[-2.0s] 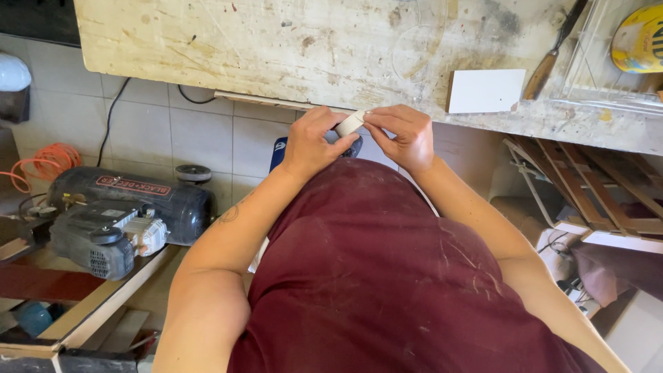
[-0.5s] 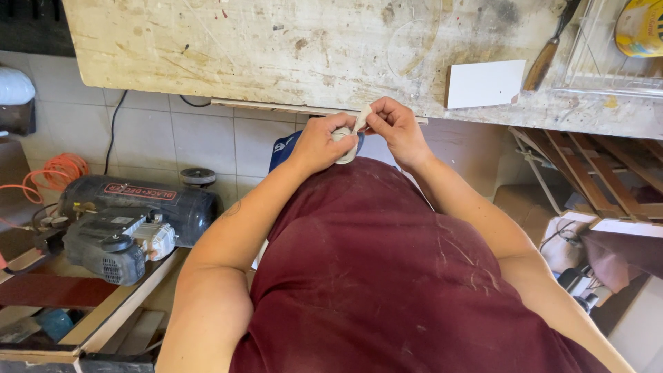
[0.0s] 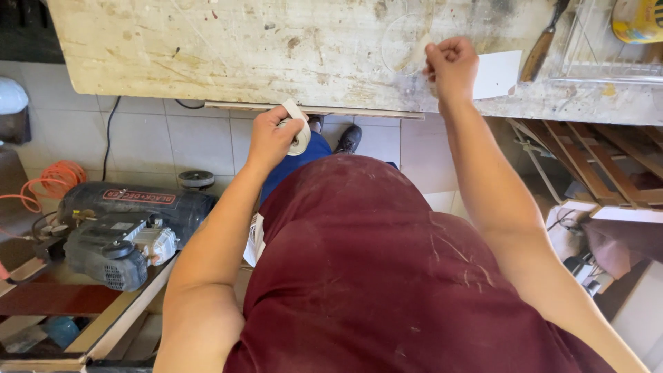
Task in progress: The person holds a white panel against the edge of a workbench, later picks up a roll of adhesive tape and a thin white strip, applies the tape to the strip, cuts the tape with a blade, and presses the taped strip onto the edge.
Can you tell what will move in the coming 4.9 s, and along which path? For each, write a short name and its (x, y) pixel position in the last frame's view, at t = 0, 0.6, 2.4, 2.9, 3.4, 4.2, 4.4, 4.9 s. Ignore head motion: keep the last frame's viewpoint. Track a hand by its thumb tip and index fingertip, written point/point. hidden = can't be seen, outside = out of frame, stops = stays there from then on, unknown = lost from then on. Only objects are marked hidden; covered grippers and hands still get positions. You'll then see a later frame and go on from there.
roll of white edge banding: (297, 133) (296, 139) (372, 112) (365, 128) (351, 75) (378, 40) (390, 28) (397, 27)
utility knife: hidden hidden hidden hidden hidden (239, 57) (215, 51) (207, 55)
small piece of masking tape: (428, 64) (457, 35) stops
left hand: (299, 125)/(306, 124) (298, 130)/(305, 127) outside unknown
right hand: (431, 47)/(437, 49) (463, 32)/(460, 28) (363, 95)/(373, 112) (354, 124)/(352, 134) (338, 86)/(347, 86) (371, 59)/(364, 42) (372, 54)/(374, 49) (399, 26)/(402, 17)

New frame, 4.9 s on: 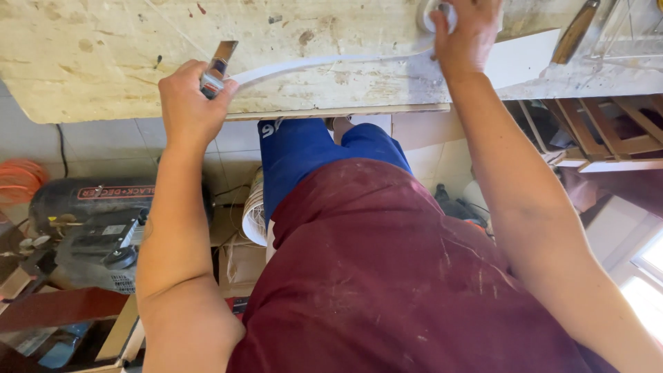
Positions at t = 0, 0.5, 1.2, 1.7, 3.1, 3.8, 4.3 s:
roll of white edge banding: (436, 16) (420, 45) (453, 68) (466, 55) (462, 55) (468, 56) (460, 59)
utility knife: (215, 73) (210, 105) (191, 142) (188, 130) (170, 123) (238, 121) (457, 131)
left hand: (233, 81)/(222, 83) (237, 104)/(228, 107) (220, 135)/(211, 136) (206, 122)/(205, 125) (206, 122)/(197, 123) (256, 122)/(243, 125) (448, 136)/(433, 135)
right hand: (437, 12)/(445, 4) (430, 51)/(428, 61) (434, 119)/(440, 116) (437, 121)/(443, 120) (452, 110)/(458, 109) (450, 110)/(462, 118) (452, 109)/(469, 123)

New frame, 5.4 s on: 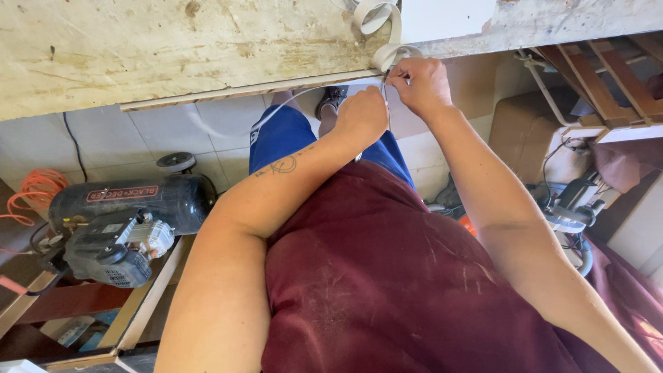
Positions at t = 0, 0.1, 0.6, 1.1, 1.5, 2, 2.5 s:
roll of white edge banding: (377, 19) (378, 19) outside outside outside outside (253, 22)
utility knife: (383, 93) (384, 91) (372, 10) outside outside outside (21, 0)
thin white edge banding strip: (271, 112) (284, 99) (295, 25) outside outside stops
left hand: (382, 107)/(373, 105) (384, 102)/(373, 104) (377, 30)/(356, 24) outside outside outside (216, 48)/outside
right hand: (392, 77)/(391, 83) (394, 76)/(390, 81) outside outside outside (388, 17)/outside (303, 38)/(295, 29)

